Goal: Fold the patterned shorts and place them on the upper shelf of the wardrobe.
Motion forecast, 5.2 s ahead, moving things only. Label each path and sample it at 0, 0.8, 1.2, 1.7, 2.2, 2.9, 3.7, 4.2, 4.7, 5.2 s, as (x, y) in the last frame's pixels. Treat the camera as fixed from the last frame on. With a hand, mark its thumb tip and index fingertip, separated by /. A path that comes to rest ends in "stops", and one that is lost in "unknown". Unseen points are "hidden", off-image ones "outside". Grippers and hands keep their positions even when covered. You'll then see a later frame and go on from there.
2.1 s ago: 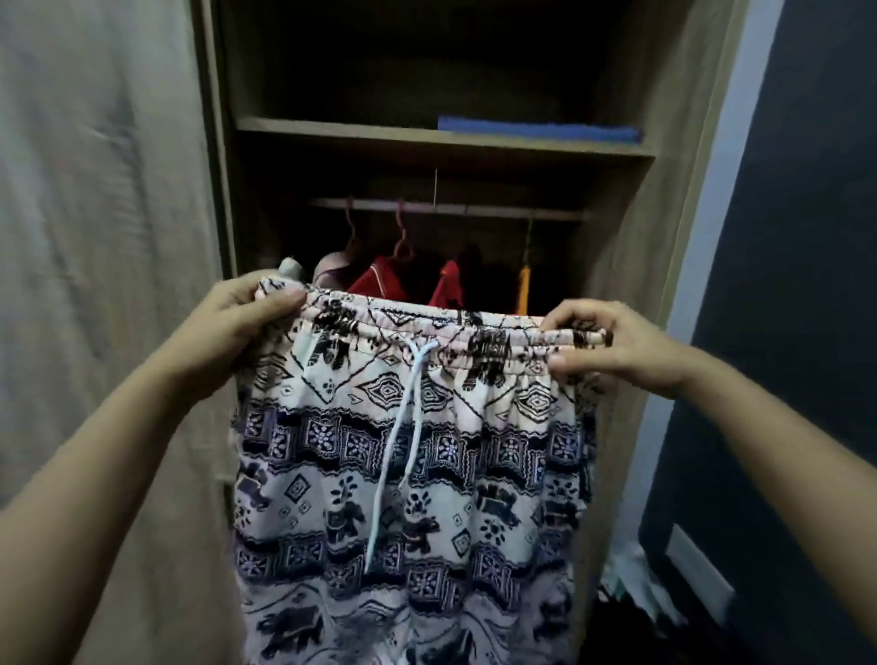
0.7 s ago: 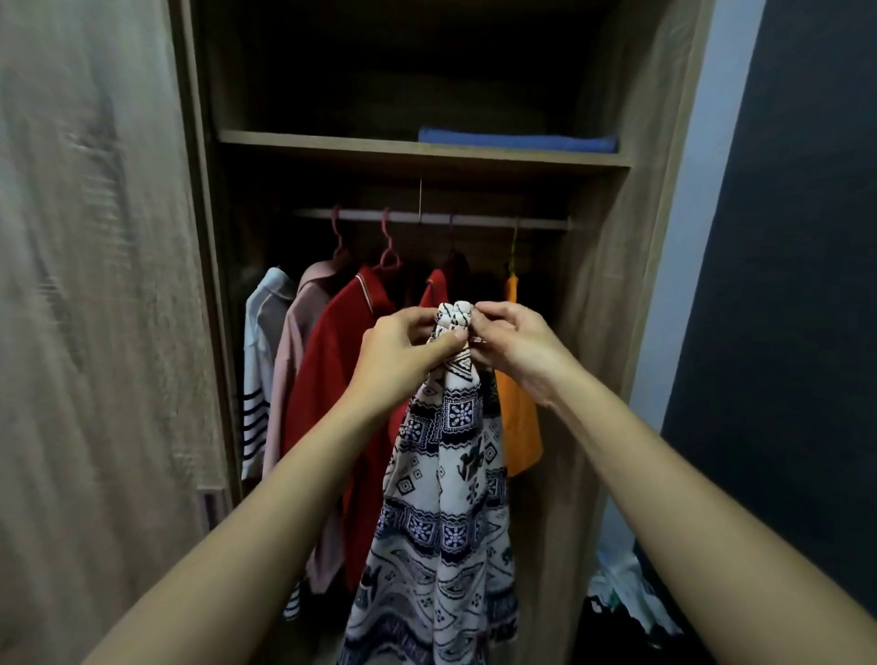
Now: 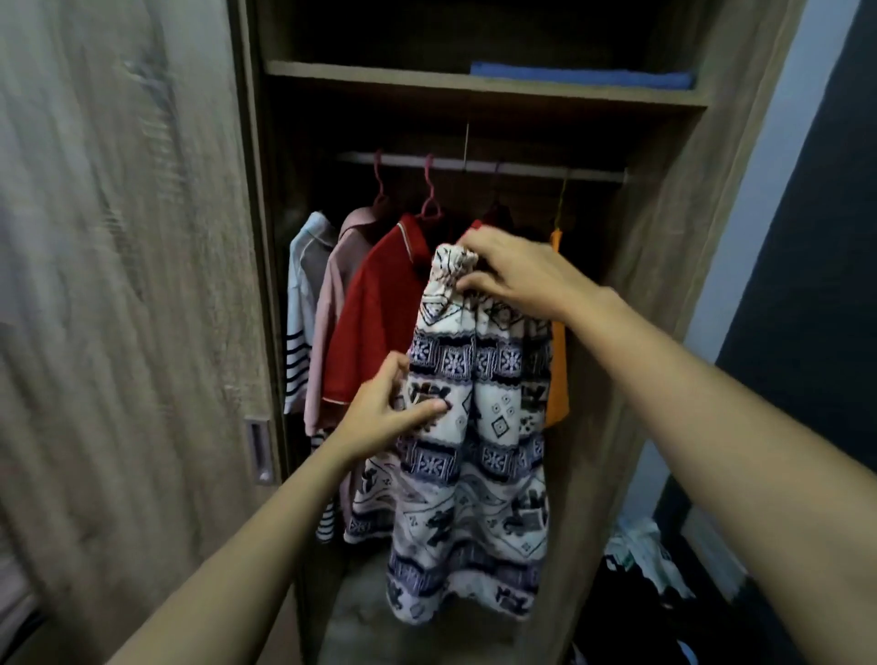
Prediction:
elephant-patterned shorts: (470, 436) (482, 404) (482, 416) (494, 411) (454, 527) (426, 513) (405, 488) (407, 491) (432, 499) (440, 500)
left hand: (444, 407)/(414, 383) (431, 481)/(427, 479) (393, 497)/(396, 469) (382, 559)/(419, 526) (447, 453)/(459, 446) (445, 391)/(401, 411) (364, 413)/(349, 384) (359, 383)/(337, 348) (369, 394)/(372, 430) (384, 435)/(375, 412)
right hand: (450, 278)/(453, 245) (496, 255)/(493, 228) (510, 259)/(523, 235) (521, 254)/(548, 241) (505, 374)/(495, 377) (436, 429)/(433, 423) (489, 430)/(480, 416) (476, 410)/(469, 406) (492, 405)/(489, 421) (501, 431)/(524, 403)

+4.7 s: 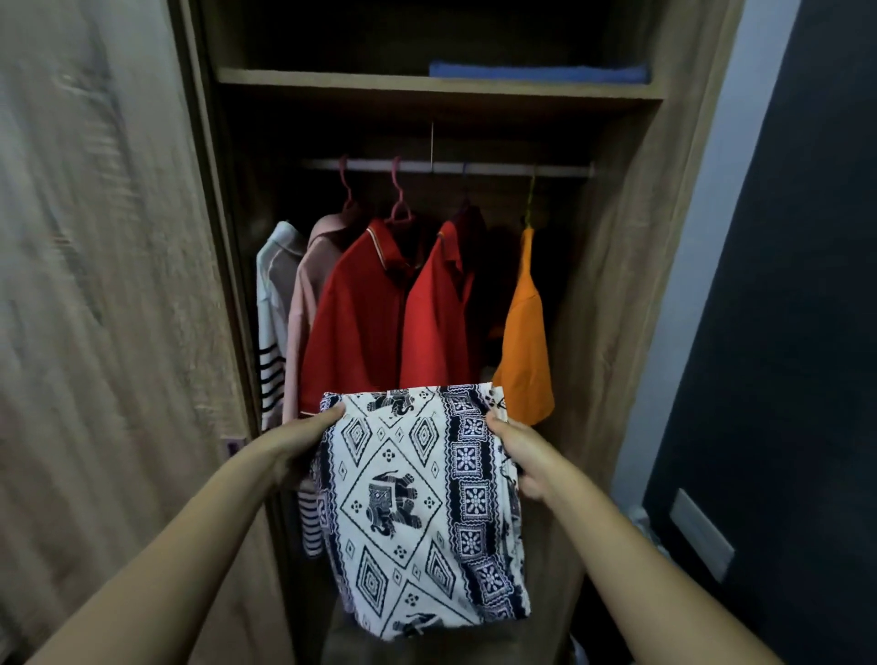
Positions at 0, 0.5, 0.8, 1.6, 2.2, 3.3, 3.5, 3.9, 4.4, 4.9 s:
elephant-patterned shorts: (418, 507) (426, 508) (433, 463) (428, 411) (455, 445) outside outside (528, 44) (532, 49) (534, 33)
left hand: (347, 406)/(353, 441) (365, 446)/(355, 423) (383, 425)/(383, 388) (371, 384)/(358, 364) (396, 397)/(399, 412) outside outside (488, 21)/(475, 5) (493, 26)/(490, 8) (494, 52)/outside
right hand: (472, 408)/(471, 423) (482, 434)/(505, 404) (502, 413)/(484, 398) (492, 395)/(496, 371) (509, 392)/(508, 407) outside outside (603, 4)/outside (568, 32)/outside (567, 61)/(570, 14)

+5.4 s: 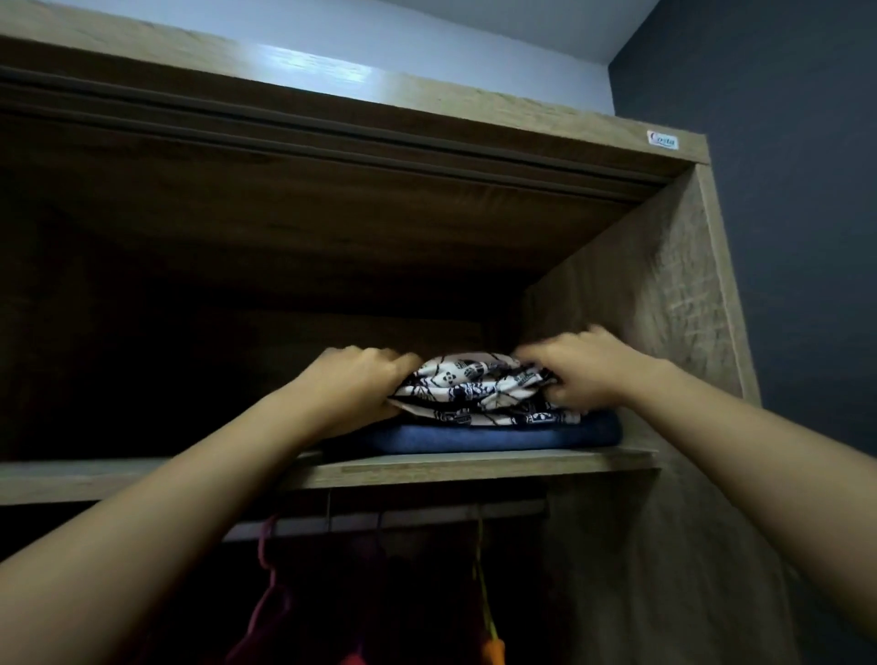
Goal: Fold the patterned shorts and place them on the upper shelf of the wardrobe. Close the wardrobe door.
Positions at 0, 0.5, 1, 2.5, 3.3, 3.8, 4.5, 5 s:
elephant-patterned shorts: (474, 391) (468, 396) (493, 389) (518, 426) hidden hidden hidden hidden
left hand: (417, 394)/(422, 355) (385, 444)/(422, 373) (419, 444)/(456, 348) outside/(398, 605) unknown
right hand: (543, 382)/(507, 347) (561, 438)/(509, 367) (594, 428)/(542, 368) outside/(555, 627) unknown

